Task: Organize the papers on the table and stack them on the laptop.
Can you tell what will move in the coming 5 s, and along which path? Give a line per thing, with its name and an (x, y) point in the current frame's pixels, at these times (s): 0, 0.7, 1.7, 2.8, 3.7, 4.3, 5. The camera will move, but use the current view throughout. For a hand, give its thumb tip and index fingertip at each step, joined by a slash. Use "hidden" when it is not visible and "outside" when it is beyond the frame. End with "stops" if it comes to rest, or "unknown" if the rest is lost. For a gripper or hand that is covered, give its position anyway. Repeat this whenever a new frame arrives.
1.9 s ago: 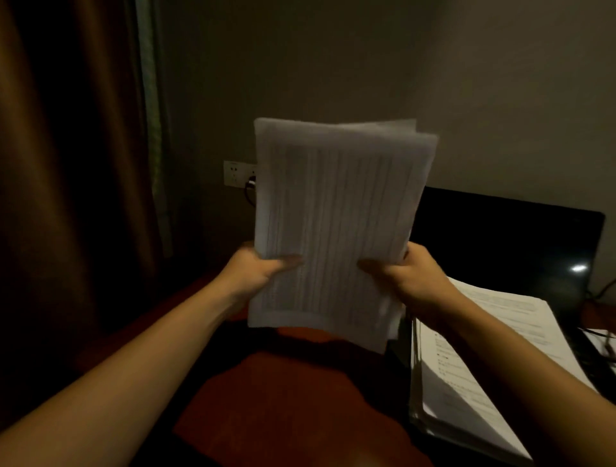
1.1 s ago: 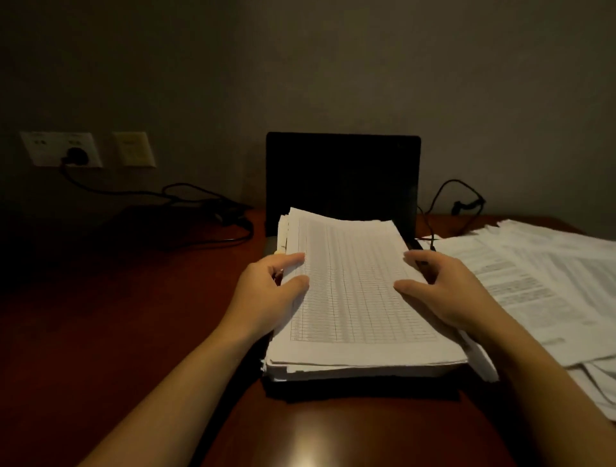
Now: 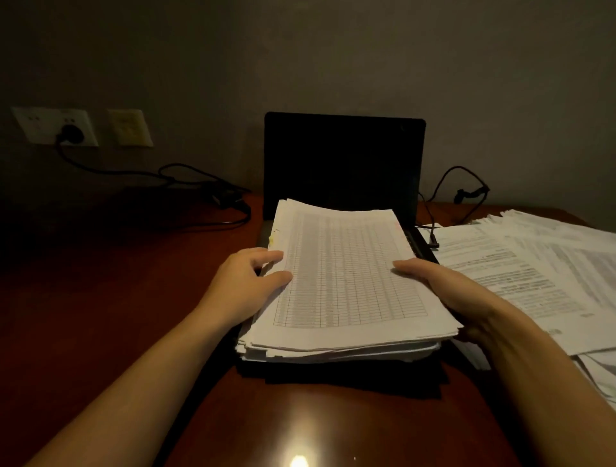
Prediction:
thin sheaf of printed spreadsheets: (345, 272) (302, 244) (85, 187) (109, 198) (106, 231) (109, 221) (124, 215)
thick stack of papers: (345, 284) (294, 252) (52, 178) (86, 190) (86, 229) (84, 218) (106, 212)
left hand: (290, 270)/(283, 249) (253, 233)/(234, 226) (5, 181)/outside (49, 197)/(50, 207) (14, 232)/outside outside (15, 220)/outside
right hand: (391, 267)/(380, 277) (345, 263)/(341, 236) (111, 168)/(160, 135) (133, 194)/(143, 168) (168, 173)/(191, 130) (166, 177)/(208, 141) (187, 204)/(194, 175)

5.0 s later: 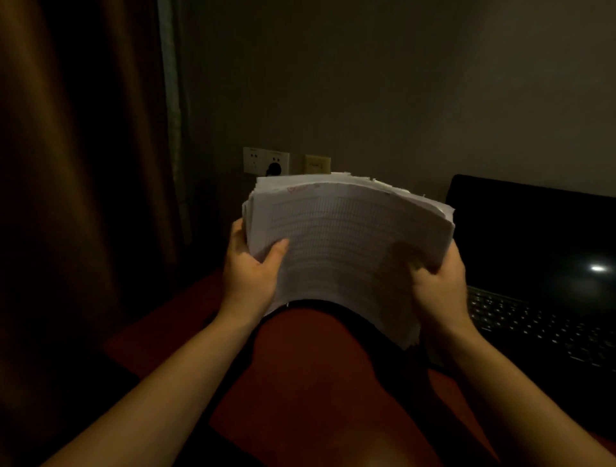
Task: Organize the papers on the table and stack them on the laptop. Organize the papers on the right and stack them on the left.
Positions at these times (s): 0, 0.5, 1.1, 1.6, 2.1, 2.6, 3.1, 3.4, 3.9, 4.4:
thin sheaf of printed spreadsheets: (346, 250) (342, 255) (335, 257) (318, 166) (322, 218) (280, 279) (281, 260) (279, 259) (290, 256) (290, 256)
thick stack of papers: (346, 247) (342, 253) (335, 255) (317, 165) (320, 213) (277, 293) (278, 274) (275, 272) (288, 269) (288, 269)
left hand: (282, 239)/(259, 219) (283, 245)/(276, 243) (287, 249)/(273, 247) (281, 187)/(280, 194) (280, 225)/(273, 217) (240, 269)/(239, 270) (241, 256)/(256, 239) (242, 252)/(253, 236) (272, 257)/(268, 240) (502, 313)/(474, 290)
right hand: (401, 253)/(416, 229) (402, 223)/(413, 182) (330, 227)/(342, 207) (358, 171)/(362, 162) (352, 227)/(367, 215) (320, 282)/(329, 284) (319, 272)/(328, 249) (312, 269)/(323, 252) (308, 277)/(332, 257) (521, 325)/(538, 294)

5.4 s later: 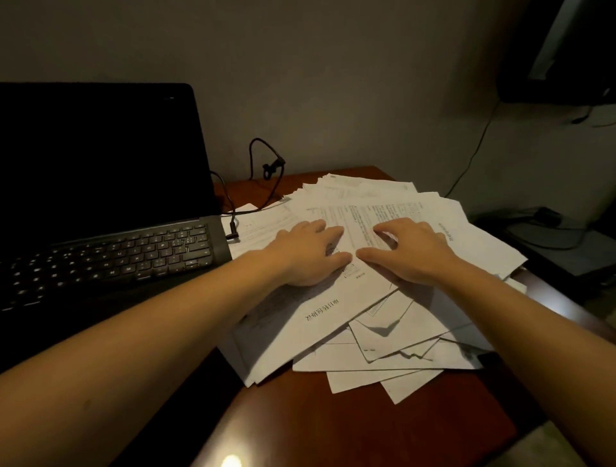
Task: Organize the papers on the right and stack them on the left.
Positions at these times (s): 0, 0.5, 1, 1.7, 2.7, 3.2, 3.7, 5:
sheaf of printed text documents: (303, 284) (289, 284) (294, 282) (353, 249) (359, 260) (363, 261) (364, 267) (19, 324)
bunch of loose blank-sided sheets: (404, 318) (404, 318) (404, 318) (404, 318) (377, 350) (380, 357) (383, 366) outside
black laptop: (106, 226) (94, 229) (101, 228) (95, 226) (107, 225) stops
left hand: (351, 252)/(342, 224) (267, 257)/(265, 262) (257, 261)/(242, 274) (266, 250)/(245, 268) (306, 232)/(275, 226) (306, 243)/(295, 238) (306, 244)/(315, 215) outside
right hand: (355, 248)/(371, 227) (314, 242)/(325, 240) (316, 252)/(322, 250) (390, 239)/(394, 232) (405, 240)/(445, 239) (421, 247)/(423, 242) (415, 251)/(429, 237) (149, 258)/(200, 194)

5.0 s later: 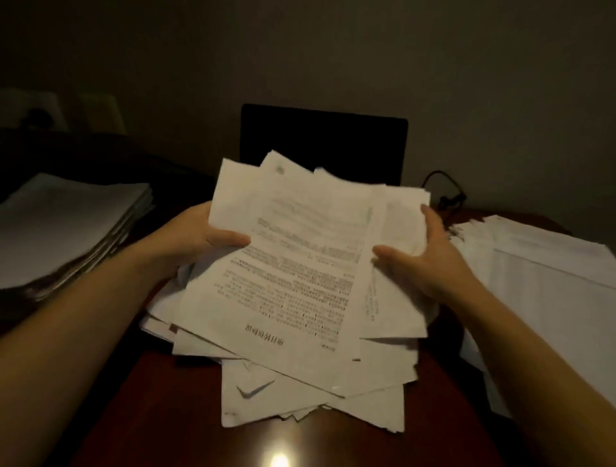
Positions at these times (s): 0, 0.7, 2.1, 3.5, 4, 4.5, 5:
sheaf of printed text documents: (294, 270) (286, 291) (290, 236) (315, 246) (306, 236) (311, 225) (308, 266)
left hand: (251, 241)/(253, 220) (244, 250)/(237, 246) (219, 213)/(217, 207) (245, 186)/(248, 190) (251, 197)/(251, 190) (248, 173)/(243, 168) (220, 170)/(242, 176)
right hand: (376, 249)/(416, 209) (355, 261)/(372, 250) (350, 191)/(352, 189) (359, 205)/(359, 204) (348, 209)/(354, 194) (349, 226)/(349, 220) (353, 224)/(348, 221)

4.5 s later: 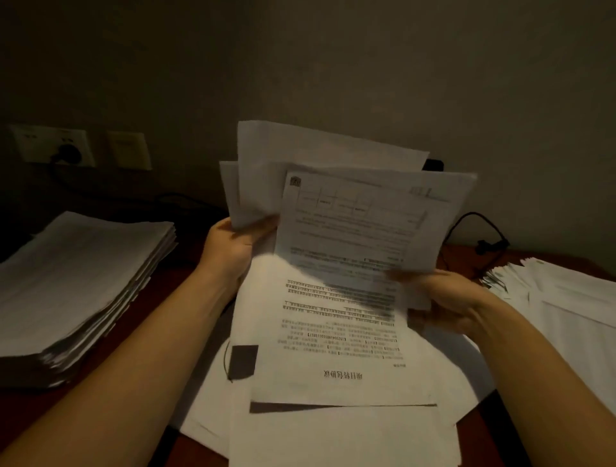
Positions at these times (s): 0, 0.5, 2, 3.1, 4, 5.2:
sheaf of printed text documents: (346, 279) (344, 326) (333, 307) (351, 289) (356, 299) (339, 219)
left hand: (281, 223)/(274, 215) (251, 219)/(271, 223) (272, 231)/(266, 227) (270, 209)/(285, 209) (273, 211)/(287, 214) (306, 198)/(309, 170)
right hand: (387, 280)/(384, 270) (390, 277)/(384, 272) (379, 255)/(370, 252) (387, 265)/(415, 190) (390, 246)/(386, 244) (381, 213)/(402, 179)

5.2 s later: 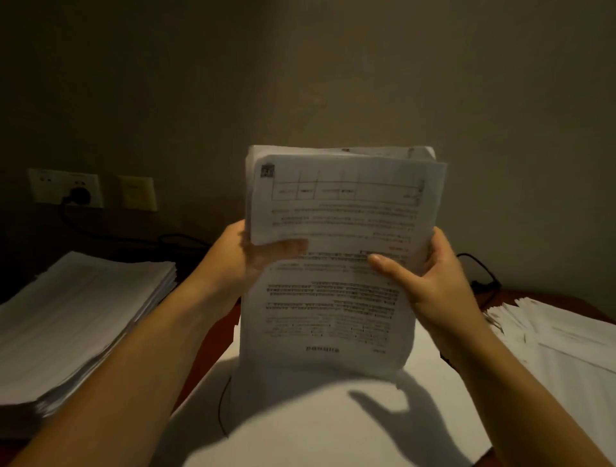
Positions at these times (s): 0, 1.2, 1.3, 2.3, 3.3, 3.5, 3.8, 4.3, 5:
sheaf of printed text documents: (335, 265) (316, 278) (316, 308) (101, 254) (56, 327) (59, 325) (64, 316) stops
bunch of loose blank-sided sheets: (332, 414) (332, 414) (332, 414) (332, 414) (332, 414) (332, 414) (332, 414) (332, 414) (320, 453)
left hand: (304, 246)/(307, 219) (281, 264)/(253, 195) (301, 276)/(310, 210) (4, 217)/(18, 220) outside/(14, 303) (8, 329)/(37, 308) (75, 326)/(69, 312) (270, 368)/(265, 333) (269, 376)/(249, 333)
right hand: (374, 259)/(393, 227) (360, 293)/(355, 280) (352, 304)/(343, 293) (143, 261)/(185, 233) (88, 329)/(108, 315) (73, 334)/(106, 304) (130, 334)/(154, 298) (364, 371)/(378, 354) (370, 394)/(374, 380)

